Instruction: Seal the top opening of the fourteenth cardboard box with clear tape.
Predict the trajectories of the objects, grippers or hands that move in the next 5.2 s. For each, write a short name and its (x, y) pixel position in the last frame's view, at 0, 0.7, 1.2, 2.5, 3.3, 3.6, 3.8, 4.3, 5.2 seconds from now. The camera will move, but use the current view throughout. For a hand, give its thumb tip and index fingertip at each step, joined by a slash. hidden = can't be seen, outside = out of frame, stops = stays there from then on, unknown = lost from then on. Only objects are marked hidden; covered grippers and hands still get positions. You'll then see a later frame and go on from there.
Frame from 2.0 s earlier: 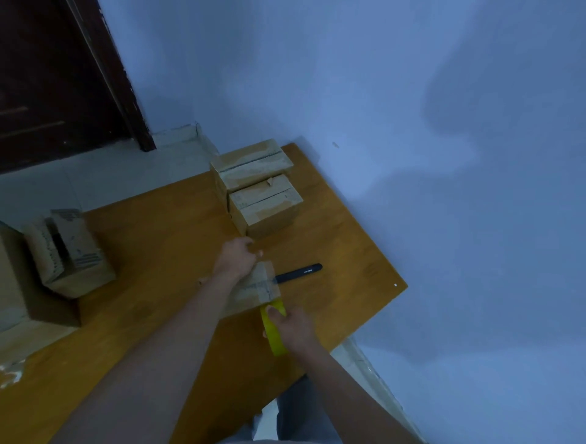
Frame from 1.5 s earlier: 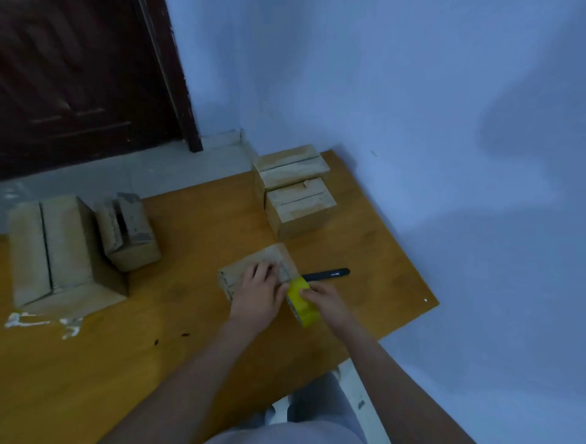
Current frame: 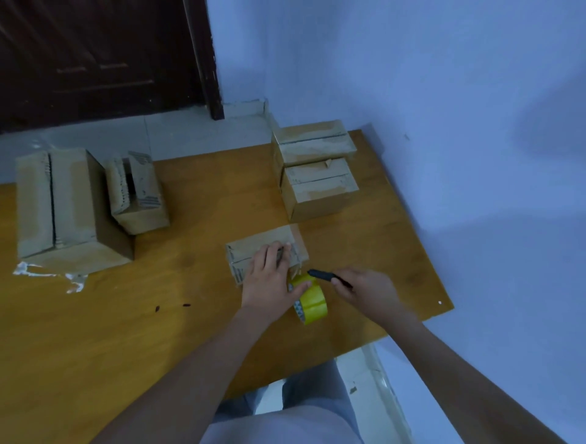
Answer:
yellow roll of clear tape: (309, 299) (308, 298) (308, 301) (337, 298) (340, 290) stops
black pen-shaped cutter: (331, 278) (338, 267) (337, 259) stops
small cardboard box: (266, 255) (265, 255) (266, 256) (256, 253) (249, 260) (244, 262) (245, 263) (243, 260) (246, 265)
left hand: (308, 278)/(281, 249) (308, 282)/(282, 247) (307, 277)/(283, 245) (286, 263)/(279, 243) (294, 241)/(280, 235) (288, 234)/(279, 233) (293, 231)/(286, 234) (294, 233)/(289, 239) (294, 273)/(292, 262)
right hand: (336, 278)/(336, 280) (339, 265)/(343, 267) (307, 278)/(301, 272) (331, 276)/(327, 277) (329, 269)/(331, 269) (327, 268)/(328, 267) stops

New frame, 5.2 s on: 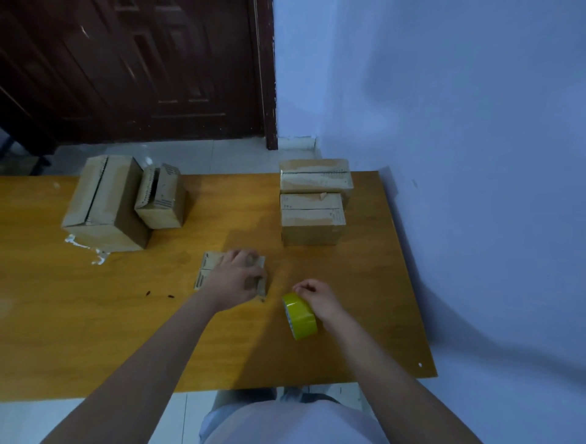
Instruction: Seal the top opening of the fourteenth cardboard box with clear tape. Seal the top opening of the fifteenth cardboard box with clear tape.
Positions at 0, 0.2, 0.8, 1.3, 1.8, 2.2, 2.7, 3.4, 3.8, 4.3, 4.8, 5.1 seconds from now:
yellow roll of clear tape: (299, 316) (300, 317) (300, 318) (300, 319) (298, 315) (281, 310) (265, 280) (233, 239) (215, 240) (226, 276) (237, 290) (240, 284)
small cardboard box: (232, 275) (231, 273) (231, 273) (232, 276) (220, 259) (222, 264) (201, 272) (219, 279) stops
left hand: (258, 288)/(263, 279) (257, 300)/(265, 284) (262, 294)/(261, 296) (265, 289)/(264, 279) (220, 294)/(248, 292) (236, 274)/(202, 254) (242, 253)/(236, 244) (215, 212)/(220, 215) (217, 221)/(206, 226) (196, 218)/(200, 227) (206, 229)/(208, 229) (207, 222)/(211, 227)
right hand: (296, 290)/(293, 291) (295, 290)/(292, 291) (295, 291)/(292, 293) (295, 292)/(291, 294) (289, 291)/(286, 291) (274, 286)/(270, 287) (258, 254)/(252, 257) (216, 205)/(216, 204) (201, 228)/(205, 235) (225, 262)/(232, 277) (231, 266)/(242, 282) (235, 264)/(246, 278)

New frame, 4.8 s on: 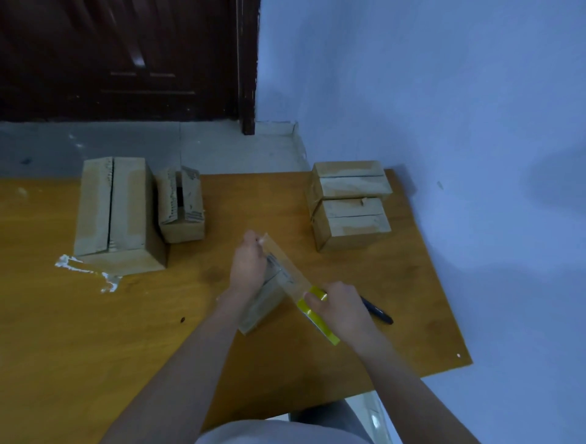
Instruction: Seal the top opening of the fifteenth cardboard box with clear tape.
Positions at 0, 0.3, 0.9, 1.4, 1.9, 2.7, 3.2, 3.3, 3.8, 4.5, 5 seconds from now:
yellow roll of clear tape: (318, 316) (314, 307) (311, 306) (309, 309) (308, 311) (290, 335) (295, 335) (295, 336) (294, 336) stops
black pen-shaped cutter: (375, 311) (375, 311) (375, 311) (375, 311) (375, 311) (375, 311) (362, 301) (359, 300) (324, 303) (327, 303) (344, 338)
small cardboard box: (263, 297) (263, 297) (263, 297) (261, 293) (261, 293) (250, 283) stops
left hand: (255, 246)/(259, 245) (253, 237)/(256, 241) (253, 235)/(255, 241) (262, 255)/(260, 260) (256, 253)/(255, 254) (287, 296)/(273, 265) (291, 307)/(270, 276) (291, 310)/(271, 275) (291, 309)/(267, 279) (293, 312)/(270, 269) (287, 288)/(274, 266)
right hand: (304, 289)/(321, 307) (303, 285)/(320, 301) (299, 286)/(315, 300) (297, 285)/(314, 296) (299, 286)/(313, 299) (294, 312)/(306, 333) (363, 304)/(378, 296) (363, 307)/(370, 300) (323, 304)/(318, 292) (328, 305)/(329, 299) (285, 305)/(284, 308)

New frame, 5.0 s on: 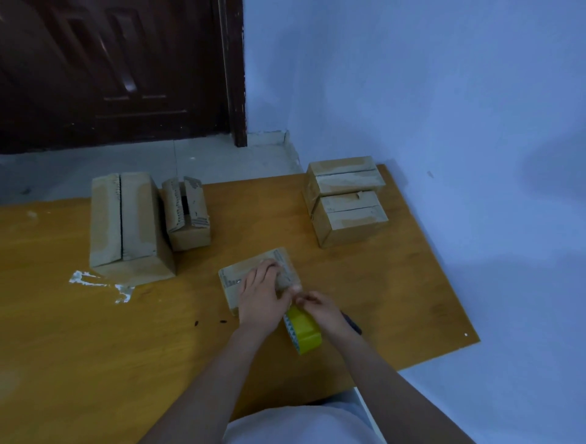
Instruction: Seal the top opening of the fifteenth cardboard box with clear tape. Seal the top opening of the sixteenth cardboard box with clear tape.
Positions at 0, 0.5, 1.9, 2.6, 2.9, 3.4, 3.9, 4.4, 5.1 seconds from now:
yellow roll of clear tape: (302, 330) (314, 328) (314, 331) (311, 333) (312, 334) (311, 333) (309, 337) (294, 338) (390, 305)
small cardboard box: (258, 280) (250, 277) (237, 283) (238, 282) (238, 282) (238, 285) (235, 284) (238, 284) (356, 262)
left hand: (295, 281)/(280, 262) (276, 295)/(270, 277) (276, 263)/(269, 262) (279, 262)/(269, 265) (278, 275)/(267, 279) (270, 302)/(268, 292) (271, 287)/(278, 272) (207, 269)/(194, 263) (336, 263)/(320, 264)
right hand: (295, 299)/(293, 302) (312, 305)/(309, 304) (307, 306)/(306, 307) (305, 307)/(301, 309) (305, 307)/(301, 310) (304, 304)/(300, 307) (303, 310)/(299, 313) (276, 313)/(273, 316) (382, 279)/(378, 283)

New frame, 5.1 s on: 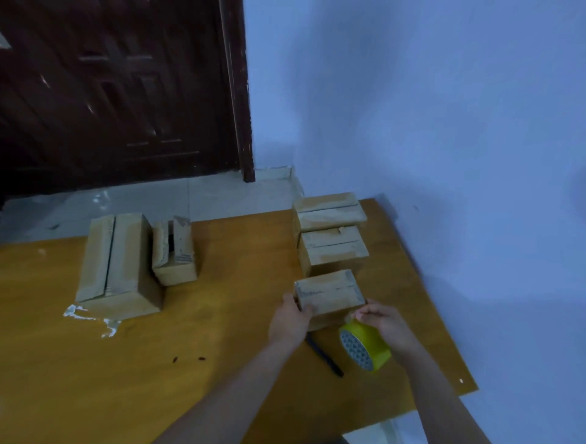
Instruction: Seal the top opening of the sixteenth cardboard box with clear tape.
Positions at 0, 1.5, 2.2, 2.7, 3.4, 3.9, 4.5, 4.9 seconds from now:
yellow roll of clear tape: (364, 345) (188, 266) (264, 338) (315, 363) (291, 381) (269, 407) (317, 363) (289, 351)
small cardboard box: (330, 298) (345, 283) stops
small printed cardboard box with worn flaps: (174, 251) (174, 251) (235, 300) (267, 316) (262, 316) (263, 315) (255, 345) (257, 343)
large cardboard box: (118, 265) (124, 267) (185, 318) (215, 340) (162, 313) stops
left hand: (311, 300)/(298, 301) (119, 251)/(73, 248) (188, 309)/(147, 298) (232, 323)/(172, 304) (192, 314)/(151, 273) (275, 326)/(245, 295) (294, 321)/(282, 318) (264, 327)/(253, 346)
right hand: (356, 317)/(352, 321) (174, 245)/(171, 249) (247, 322)/(246, 325) (291, 344)/(295, 353) (265, 362)/(271, 371) (247, 398)/(252, 398) (296, 335)/(301, 346) (258, 321)/(258, 331)

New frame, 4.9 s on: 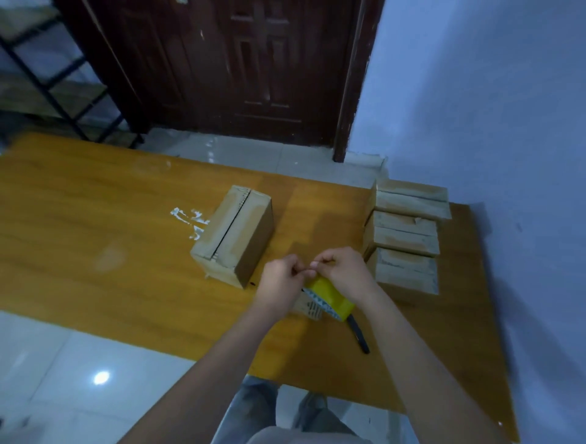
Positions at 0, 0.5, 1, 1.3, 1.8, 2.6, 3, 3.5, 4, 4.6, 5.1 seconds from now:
yellow roll of clear tape: (328, 298) (338, 298) (346, 307) (339, 301) (344, 293) (347, 295) (348, 291) (345, 291) (342, 294) (333, 319) (327, 329)
small printed cardboard box with worn flaps: (306, 305) (306, 305) (306, 305) (306, 305) (306, 305) (306, 305) (306, 305) (306, 305) (295, 285) (294, 287) (300, 284)
left hand: (313, 269)/(298, 279) (280, 257)/(276, 265) (267, 255)/(267, 272) (257, 255)/(256, 264) (265, 264)/(257, 274) (261, 253)/(254, 270) (262, 265)/(254, 274) (260, 266)/(259, 285) (260, 269)/(260, 281) (271, 264)/(277, 267) (288, 249)/(270, 250)
right hand: (310, 262)/(307, 270) (320, 276)/(344, 292) (317, 290)/(354, 298) (326, 276)/(343, 297) (335, 278)/(346, 289) (330, 273)/(342, 286) (326, 271)/(338, 276) (323, 272)/(334, 272) (321, 272)/(332, 270) (326, 295)/(330, 307) (329, 298)/(327, 315)

